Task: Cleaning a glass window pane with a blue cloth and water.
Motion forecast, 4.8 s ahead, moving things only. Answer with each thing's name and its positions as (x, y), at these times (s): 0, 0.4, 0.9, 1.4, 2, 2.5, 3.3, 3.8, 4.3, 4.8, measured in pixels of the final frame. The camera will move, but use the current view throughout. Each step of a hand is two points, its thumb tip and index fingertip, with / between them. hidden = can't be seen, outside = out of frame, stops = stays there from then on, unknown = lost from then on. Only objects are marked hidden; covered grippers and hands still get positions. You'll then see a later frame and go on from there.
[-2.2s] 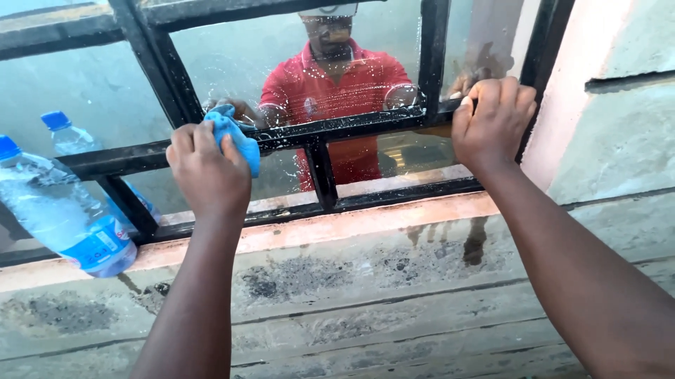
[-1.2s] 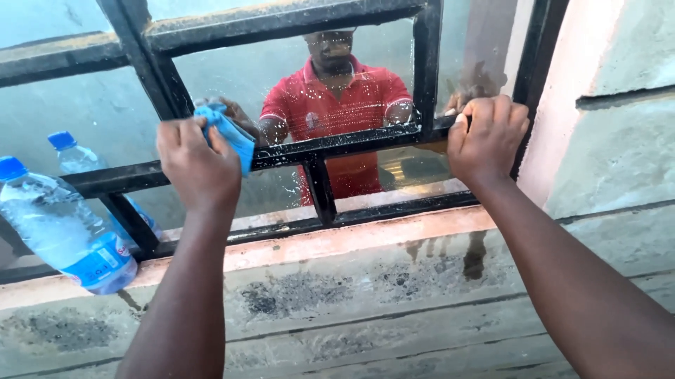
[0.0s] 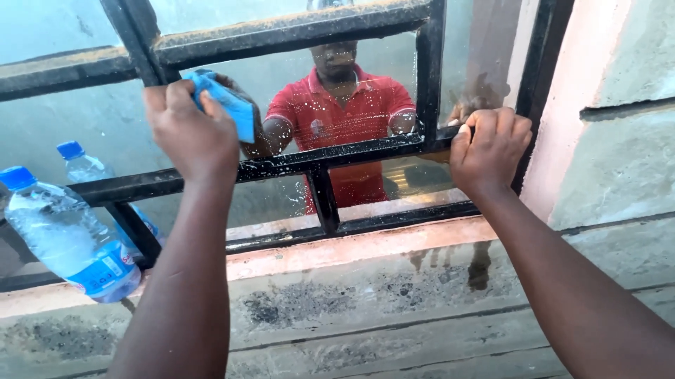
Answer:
blue cloth: (224, 102) (218, 94) (249, 90) (286, 119) (291, 151) (317, 142) (310, 101) (333, 81) (356, 84) (398, 137)
left hand: (200, 101)/(192, 89) (194, 88)/(187, 79) (227, 83)/(219, 74) (273, 120)/(276, 111) (274, 147)/(281, 143) (307, 132)/(306, 121) (294, 95)/(291, 82) (315, 75)/(314, 64) (344, 74)/(340, 61) (392, 123)/(391, 113)

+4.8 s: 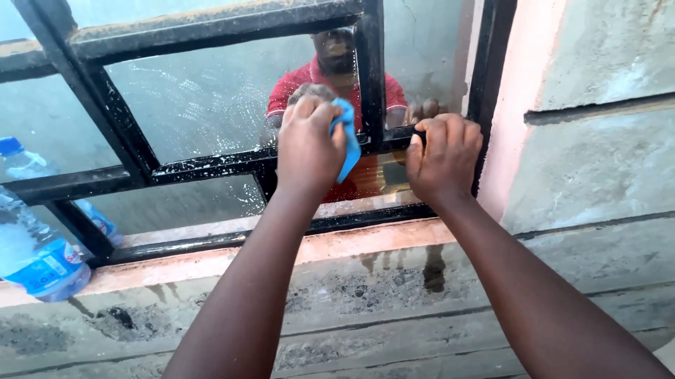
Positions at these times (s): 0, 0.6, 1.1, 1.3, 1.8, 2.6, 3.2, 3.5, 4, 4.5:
blue cloth: (346, 137) (237, 181) (220, 198) (263, 118) (191, 117) (144, 158) (151, 182) (150, 182) (149, 187) (168, 184)
left hand: (339, 122)/(337, 111) (223, 169)/(214, 162) (191, 174)/(199, 168) (70, 121)/(73, 118) (79, 105)/(64, 86) (70, 109)/(24, 62) (73, 112)/(25, 63) (63, 105)/(16, 58) (67, 108)/(21, 58) (67, 110)/(26, 66)
right hand: (414, 139)/(422, 125) (404, 127)/(413, 118) (214, 188)/(215, 157) (265, 113)/(274, 78) (211, 134)/(191, 121) (163, 170)/(141, 159) (172, 201)/(153, 187) (164, 199)/(148, 185) (160, 204)/(145, 190) (184, 200)/(162, 190)

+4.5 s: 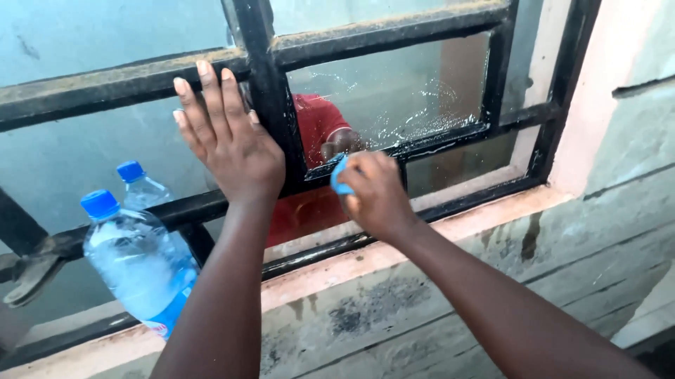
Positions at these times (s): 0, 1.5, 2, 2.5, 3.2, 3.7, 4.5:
blue cloth: (341, 176) (361, 166) (366, 161) (369, 162) (382, 158) (396, 146) (412, 134)
left hand: (250, 115)/(222, 74) (253, 117)/(225, 73) (252, 119)/(226, 77) (256, 123)/(231, 86) stops
right hand: (352, 190)/(342, 181) (371, 183)/(363, 172) (378, 175)/(368, 159) (382, 180)/(369, 159) (395, 173)/(384, 160) (401, 158)/(401, 139) (415, 147)/(414, 128)

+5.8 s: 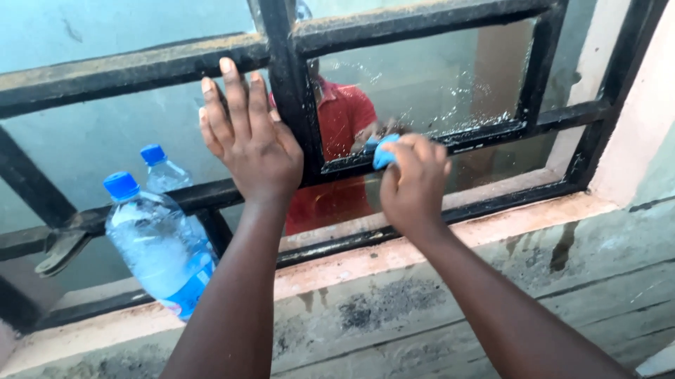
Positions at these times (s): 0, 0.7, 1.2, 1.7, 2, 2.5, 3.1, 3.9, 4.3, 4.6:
blue cloth: (385, 152) (336, 181) (342, 183) (375, 182) (388, 181) (453, 155) (455, 166) (433, 196) stops
left hand: (271, 117)/(253, 77) (272, 118)/(254, 78) (275, 120)/(254, 78) (274, 118)/(256, 79) (302, 127)/(290, 92) (370, 132)/(365, 87) (377, 137)/(367, 90) (374, 130)/(364, 84) stops
right hand: (394, 169)/(385, 149) (345, 195)/(338, 182) (352, 195)/(341, 183) (385, 194)/(375, 182) (399, 195)/(388, 182) (468, 156)/(469, 138) (468, 171)/(463, 156) (442, 200)/(437, 187) (438, 200)/(436, 182) (436, 198)/(435, 176)

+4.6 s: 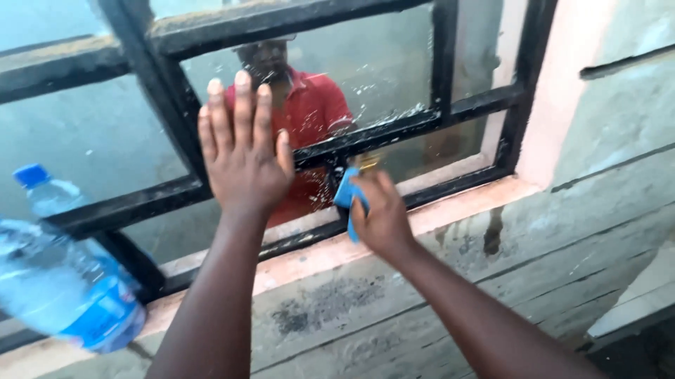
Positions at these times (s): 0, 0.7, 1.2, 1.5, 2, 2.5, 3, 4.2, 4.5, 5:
blue cloth: (349, 196) (364, 169) (351, 194) (342, 184) (363, 237) (338, 280) (341, 296) (375, 314) (381, 307) (378, 259)
clear plastic water bottle with blue cap: (58, 281) (58, 281) (58, 281) (58, 281) (58, 281) (58, 281) (80, 275) (260, 267) (256, 258) (240, 244)
left hand: (283, 132)/(262, 83) (286, 135)/(266, 86) (288, 136)/(268, 89) (289, 138)/(272, 91) (280, 173)/(252, 132) (38, 310)/outside (105, 295)/(87, 291) (275, 266)/(277, 269) (276, 259)/(274, 265) (269, 238)/(267, 245)
right hand: (357, 200)/(354, 178) (370, 188)/(360, 171) (355, 217)/(336, 204) (351, 202)/(336, 186) (356, 223)/(350, 207) (335, 265)/(322, 250) (345, 279)/(324, 266) (392, 300)/(375, 298) (398, 293)/(378, 288) (396, 246)/(379, 239)

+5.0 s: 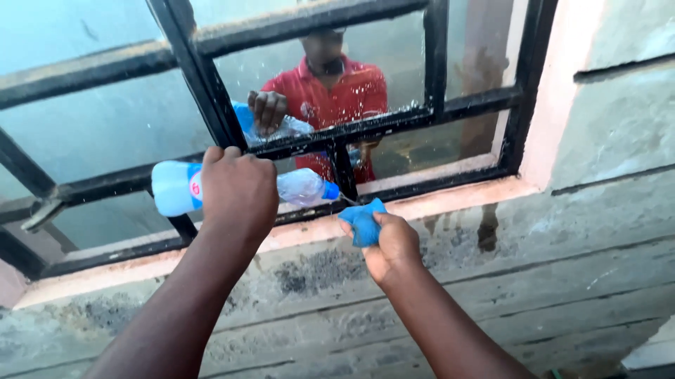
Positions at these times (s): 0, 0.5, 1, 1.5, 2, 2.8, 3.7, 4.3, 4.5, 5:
blue cloth: (363, 222) (360, 186) (353, 180) (315, 191) (306, 199) (388, 196) (391, 196) (403, 192) (410, 192) (390, 160)
clear plastic water bottle with blue cap: (241, 187) (176, 158) (132, 164) (58, 188) (85, 194) (231, 133) (161, 130) (174, 187) (160, 201) (157, 211)
left hand: (260, 183)/(259, 189) (210, 140)/(213, 142) (181, 140)/(182, 139) (121, 160)/(117, 154) (146, 168)/(143, 162) (267, 117)/(264, 105) (185, 108)/(177, 97) (193, 200)/(179, 191) (179, 209)/(166, 200) (180, 219)/(165, 212)
right hand: (378, 212)/(367, 206) (374, 176)/(366, 171) (367, 169)/(362, 165) (330, 179)/(319, 179) (320, 186)/(308, 185) (404, 186)/(394, 182) (407, 187)/(398, 182) (411, 186)/(410, 174) (414, 187)/(422, 173) (391, 175)/(404, 150)

